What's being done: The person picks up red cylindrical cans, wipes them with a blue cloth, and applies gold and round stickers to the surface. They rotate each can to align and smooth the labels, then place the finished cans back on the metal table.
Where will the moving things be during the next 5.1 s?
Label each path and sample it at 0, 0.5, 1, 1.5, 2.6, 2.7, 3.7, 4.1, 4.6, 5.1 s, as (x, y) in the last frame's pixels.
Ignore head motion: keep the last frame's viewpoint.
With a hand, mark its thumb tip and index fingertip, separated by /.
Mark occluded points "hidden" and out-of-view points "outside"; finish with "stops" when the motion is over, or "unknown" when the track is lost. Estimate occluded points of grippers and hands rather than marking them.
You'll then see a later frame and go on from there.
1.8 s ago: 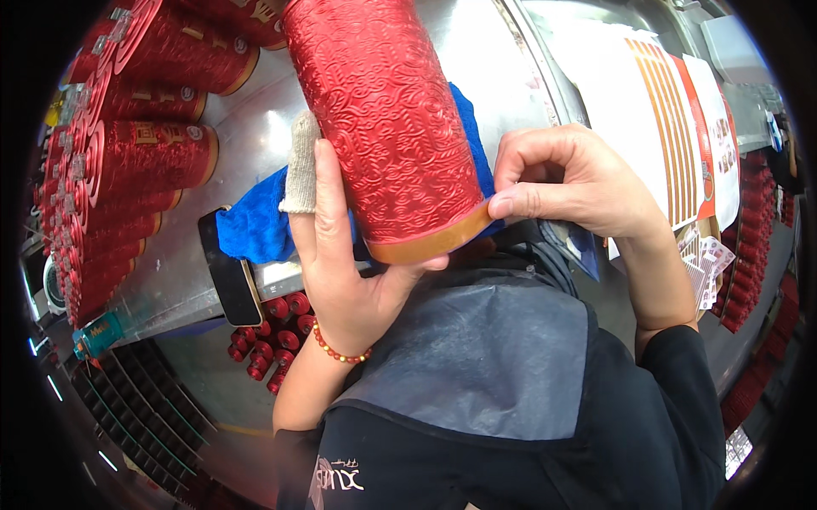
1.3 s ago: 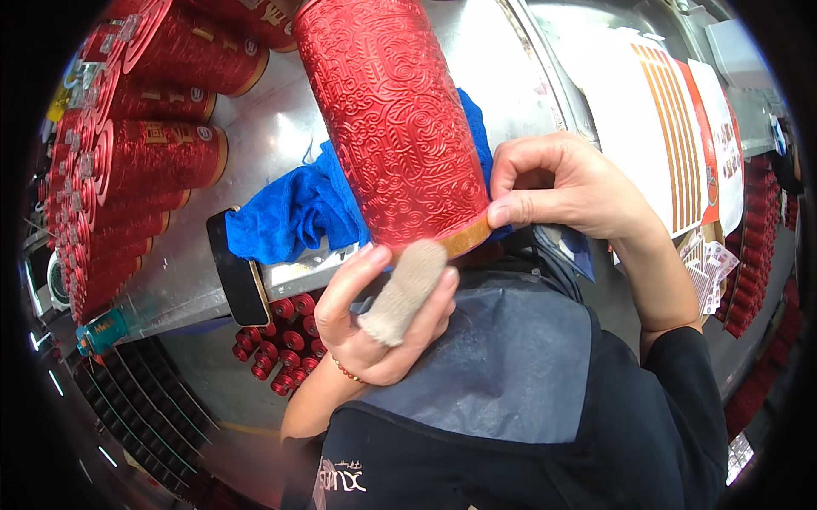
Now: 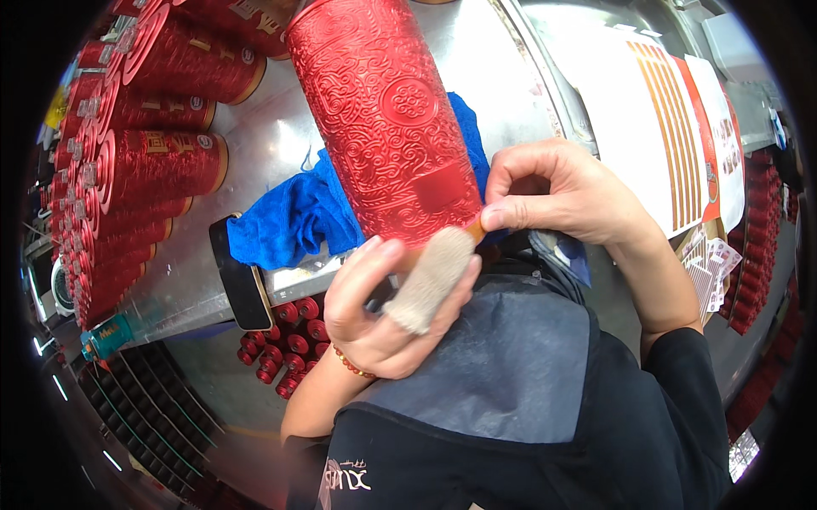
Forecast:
red embossed cylindrical bottle: (386, 117) (387, 128) (383, 130) (377, 125) (395, 98) (392, 100) (401, 92) (415, 82) (413, 75) (406, 69)
small blue squeegee card: (566, 255) (568, 250) (560, 259) (403, 288) (437, 264) (441, 266) (451, 257) (450, 258) (449, 264) (440, 261)
gold strip sticker: (470, 232) (433, 253) (456, 240) (392, 258) (412, 245) (427, 243) (435, 214) stops
left hand: (449, 282)/(462, 265) (463, 267)/(330, 162) (445, 236)/(311, 141) (357, 117)/(313, 74) (454, 93)/(297, 40) (427, 105)/(313, 45) (439, 102)/(330, 47) (468, 82)/(321, 45) (475, 89)/(318, 43) (469, 85)/(309, 31)
right hand: (481, 227)/(496, 220) (490, 210)/(495, 203) (477, 223)/(485, 208) (475, 263)/(447, 236) (492, 295)/(447, 287) (503, 295)/(452, 283) (493, 261)/(468, 267) (494, 263)/(466, 267) (488, 266)/(457, 274) (485, 270)/(449, 275)

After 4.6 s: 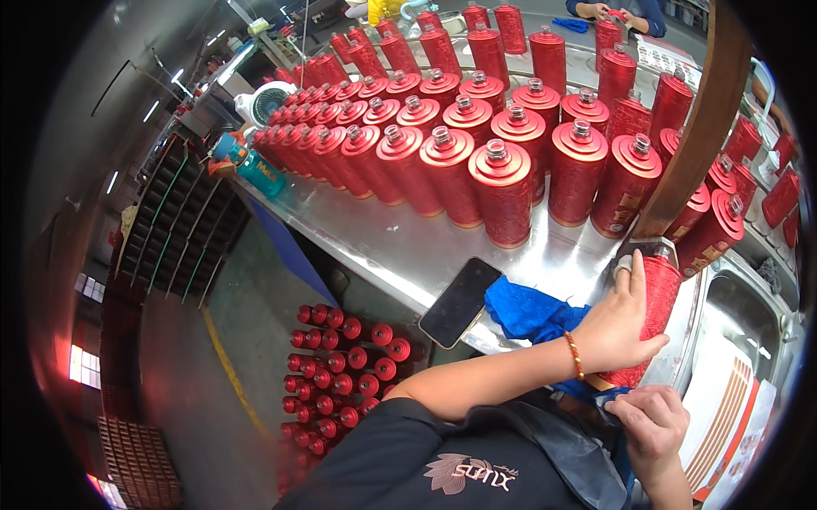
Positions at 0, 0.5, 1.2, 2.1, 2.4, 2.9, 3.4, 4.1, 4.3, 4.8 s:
red embossed cylindrical bottle: (648, 312) (651, 309) (635, 317) (633, 322) (633, 322) (637, 328) (635, 326) stops
left hand: (663, 340)/(629, 253) (663, 337)/(635, 248) (641, 327)/(624, 250) (659, 330)/(623, 248) (659, 326)/(642, 266) (658, 326)/(643, 250) (651, 328)/(645, 257) (642, 309)/(635, 257) (652, 335)/(635, 251) (648, 336)/(629, 247)

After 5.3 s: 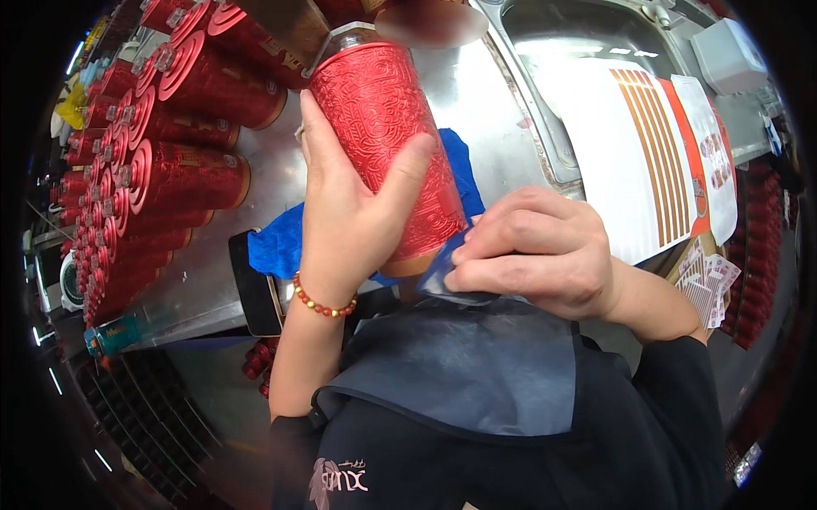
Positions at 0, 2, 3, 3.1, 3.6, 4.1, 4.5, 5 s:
small blue squeegee card: (444, 273) (702, 99) (466, 148) (457, 130) (458, 119) (452, 119) (450, 121) (459, 121)
gold strip sticker: (411, 265) (423, 263) (428, 260) (421, 258) (456, 253) (451, 259) (452, 258) (440, 262)
gold character label decal: hidden (685, 106) (383, 163) (392, 156) (407, 148) (395, 146) stops
left hand: (395, 135)/(329, 86) (429, 291)/(302, 169) (481, 282)/(331, 143) (477, 248)/(321, 139) (451, 227)/(328, 132) (426, 218)/(330, 130) (444, 217)/(333, 139) (429, 200)/(336, 132)
right hand: (489, 279)/(467, 270) (673, 82)/(671, 78) (362, 87)/(364, 79) (367, 77)/(363, 72) (387, 77)/(385, 67) (377, 81)/(377, 70) (368, 78)/(375, 65) (380, 82)/(382, 70)

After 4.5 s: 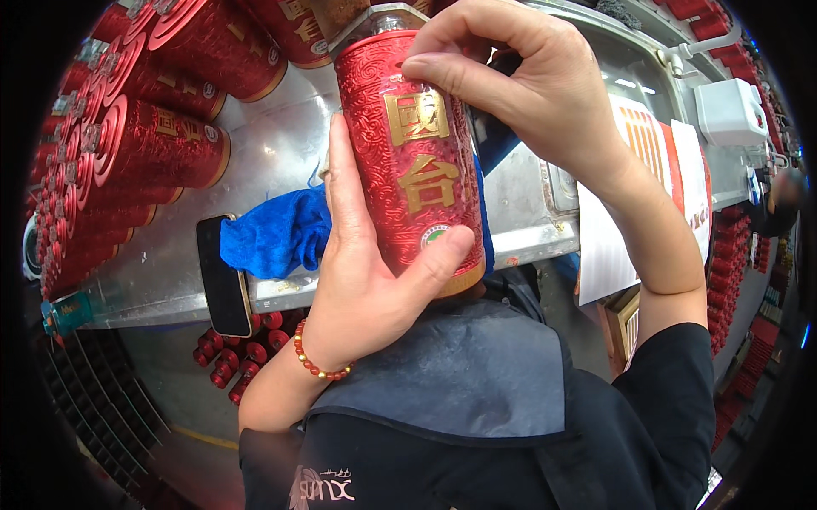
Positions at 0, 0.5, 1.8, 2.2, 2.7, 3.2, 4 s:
small blue squeegee card: (495, 140) (499, 141) (514, 238) (503, 232) (507, 232) (504, 235) (519, 245)
gold strip sticker: (462, 282) (453, 287) (440, 289) stops
gold character label decal: (423, 150) (425, 154) (409, 159) (405, 160) (400, 160) (400, 161) (421, 158)
left hand: (460, 238)/(340, 128) (453, 220)/(346, 120) (390, 163)/(352, 104) (380, 159)/(361, 107) (379, 164)/(345, 108) (392, 171)/(361, 113) (430, 201)/(360, 104)
right hand: (415, 69)/(424, 56) (422, 76)/(424, 63) (457, 167)/(442, 113) (455, 143)/(439, 107) (457, 154)/(440, 120) (449, 172)/(439, 115) (457, 196)/(456, 110)

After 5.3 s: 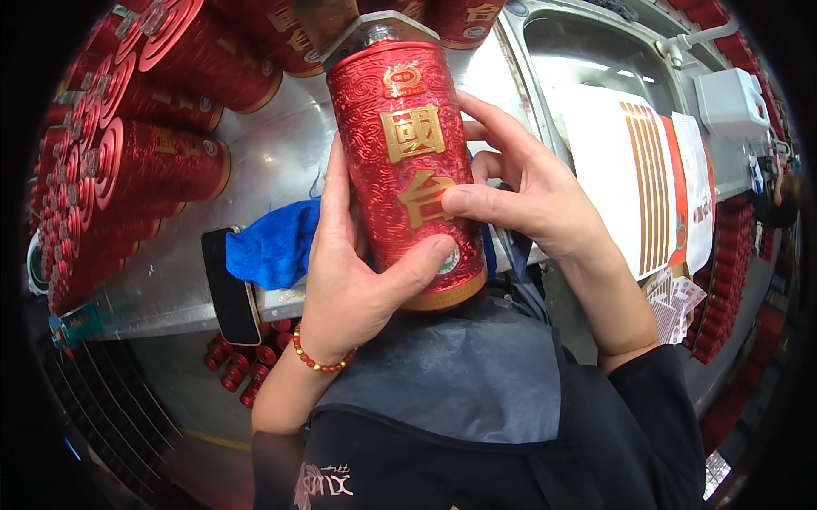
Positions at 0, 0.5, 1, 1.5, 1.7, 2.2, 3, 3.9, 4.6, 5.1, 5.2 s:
small blue squeegee card: (513, 249) (513, 271) (508, 205) (506, 205) (503, 204) (501, 204) (502, 203) (466, 5) (397, 137) (434, 146) (429, 184)
gold strip sticker: (449, 296) (439, 299) (435, 301) (439, 294) (440, 290) (442, 288) (444, 288) (435, 295) (424, 300) (413, 301) (413, 301)
gold character label decal: (420, 166) (421, 164) (421, 168) (421, 173) (420, 173) (418, 172) (419, 176) (418, 165) (436, 174) (436, 169) (431, 157)
left hand: (446, 238)/(356, 128) (416, 222)/(350, 138) (398, 151)/(345, 93) (396, 136)/(350, 88) (389, 125)/(358, 80) (400, 127)/(370, 78) (413, 89)/(360, 75) (464, 325)/(331, 129) (459, 289)/(346, 150) (463, 287)/(350, 143) (462, 289)/(351, 142)
right hand: (439, 203)/(447, 101) (447, 257)/(459, 111) (434, 140)/(442, 71) (431, 139)/(441, 70) (420, 142)/(435, 66) (418, 149)/(433, 68) (419, 156)/(429, 66) (456, 33)/outside (451, 135)/(390, 126) (471, 152)/(410, 134) (478, 144)/(417, 125)

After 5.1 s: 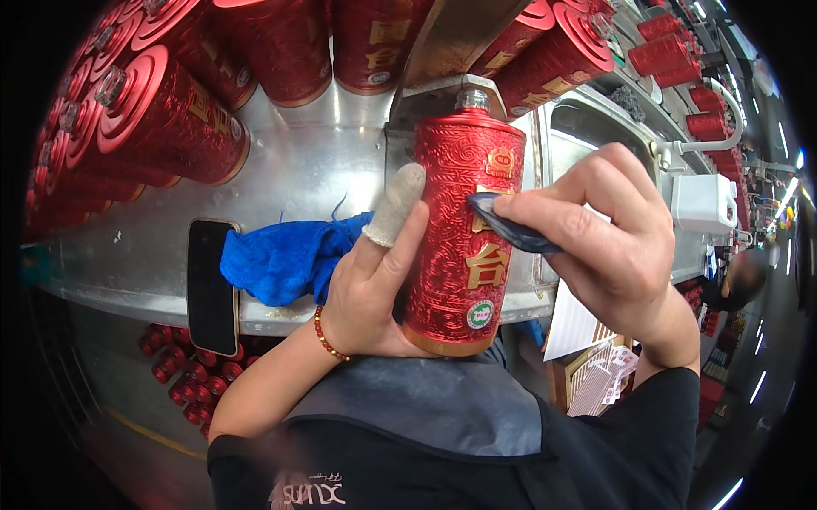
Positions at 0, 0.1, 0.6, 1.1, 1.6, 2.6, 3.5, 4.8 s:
blue wiping cloth: (287, 260) (287, 260) (287, 260) (287, 260) (287, 260) (443, 184) (352, 252) (305, 238)
small blue squeegee card: (508, 224) (495, 255) (439, 377) (524, 199) (443, 389) (635, 189) (490, 242) (507, 243)
gold strip sticker: (447, 347) (447, 348) (437, 344) (449, 350) (451, 347) (451, 347) (451, 347) (467, 347)
left hand: (463, 336)/(419, 189) (463, 337)/(421, 189) (463, 328)/(428, 192) (457, 325)/(411, 187) (362, 301)/(327, 202) (506, 282)/(531, 236) (366, 299)/(359, 188) (481, 318)/(415, 148)
right hand: (529, 236)/(499, 212) (536, 231)/(507, 207) (500, 371)/(456, 369) (527, 209)/(510, 189) (478, 369)/(459, 365) (629, 189)/(638, 166) (518, 246)/(496, 221) (523, 248)/(498, 215)

